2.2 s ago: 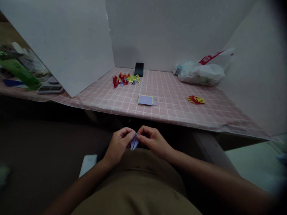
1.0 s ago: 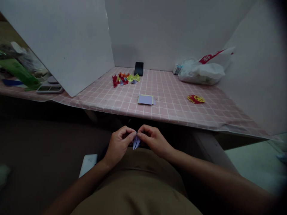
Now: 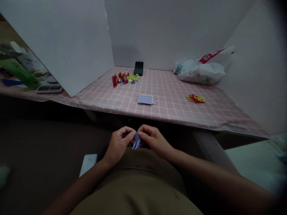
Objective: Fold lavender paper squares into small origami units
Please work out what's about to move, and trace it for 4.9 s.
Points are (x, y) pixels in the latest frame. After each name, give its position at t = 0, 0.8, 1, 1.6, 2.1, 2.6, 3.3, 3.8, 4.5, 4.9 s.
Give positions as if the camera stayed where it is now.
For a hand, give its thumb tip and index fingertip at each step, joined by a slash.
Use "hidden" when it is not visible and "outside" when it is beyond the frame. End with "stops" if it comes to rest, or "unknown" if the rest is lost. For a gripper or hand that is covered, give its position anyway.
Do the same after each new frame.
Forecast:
left hand: (136, 132)/(136, 136) (138, 134)/(137, 136) (138, 135)/(137, 137) (138, 138)/(137, 138) (137, 133)/(136, 139) (138, 134)/(137, 138) (138, 137)/(137, 140) (136, 138)/(136, 141) (137, 137)/(136, 139) (138, 136)/(137, 139)

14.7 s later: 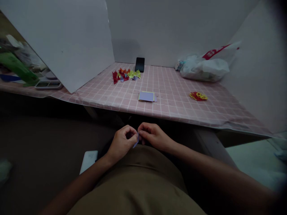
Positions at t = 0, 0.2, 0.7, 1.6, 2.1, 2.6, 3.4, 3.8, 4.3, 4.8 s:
folded lavender origami paper: (137, 140) (137, 140) (136, 140) (137, 133) (137, 133) (136, 132) (135, 131) (135, 130) (136, 134) (139, 131)
left hand: (137, 135)/(136, 137) (138, 134)/(137, 137) (138, 132)/(138, 137) (139, 131)/(137, 130) (138, 131)/(137, 130) (139, 132)/(135, 127) (136, 131)/(135, 126) (135, 130)/(133, 124) (132, 129)/(133, 125) (138, 130)/(138, 133)

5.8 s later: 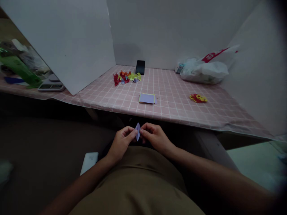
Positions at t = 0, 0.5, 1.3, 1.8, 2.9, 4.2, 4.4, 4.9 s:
left hand: (138, 131)/(137, 136) (142, 136)/(139, 140) (141, 134)/(139, 139) (138, 133)/(137, 139) (137, 130)/(135, 137) (134, 129)/(133, 128) (133, 129)/(132, 130) (133, 130)/(131, 126)
right hand: (138, 131)/(141, 136) (138, 132)/(142, 135) (140, 129)/(141, 136) (143, 124)/(141, 133) (141, 127)/(143, 133) (141, 127)/(142, 133) (140, 130)/(141, 135) (139, 133)/(140, 139)

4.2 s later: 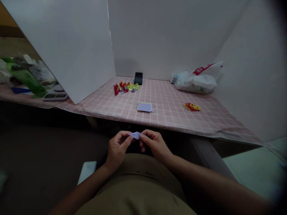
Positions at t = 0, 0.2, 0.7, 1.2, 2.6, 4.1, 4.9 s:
folded lavender origami paper: (135, 136) (135, 136) (133, 137) (134, 139) (137, 144) (135, 141) (131, 137)
left hand: (133, 137)/(132, 136) (131, 137)/(130, 137) (131, 137)/(130, 134) (133, 139)/(132, 140) (135, 141)/(134, 140) (133, 138)/(131, 143) (128, 135)/(126, 140)
right hand: (139, 135)/(140, 141) (138, 137)/(139, 142) (137, 140)/(138, 146) (136, 141)/(135, 141) (136, 141)/(137, 143) (136, 138)/(138, 147) (138, 135)/(139, 141)

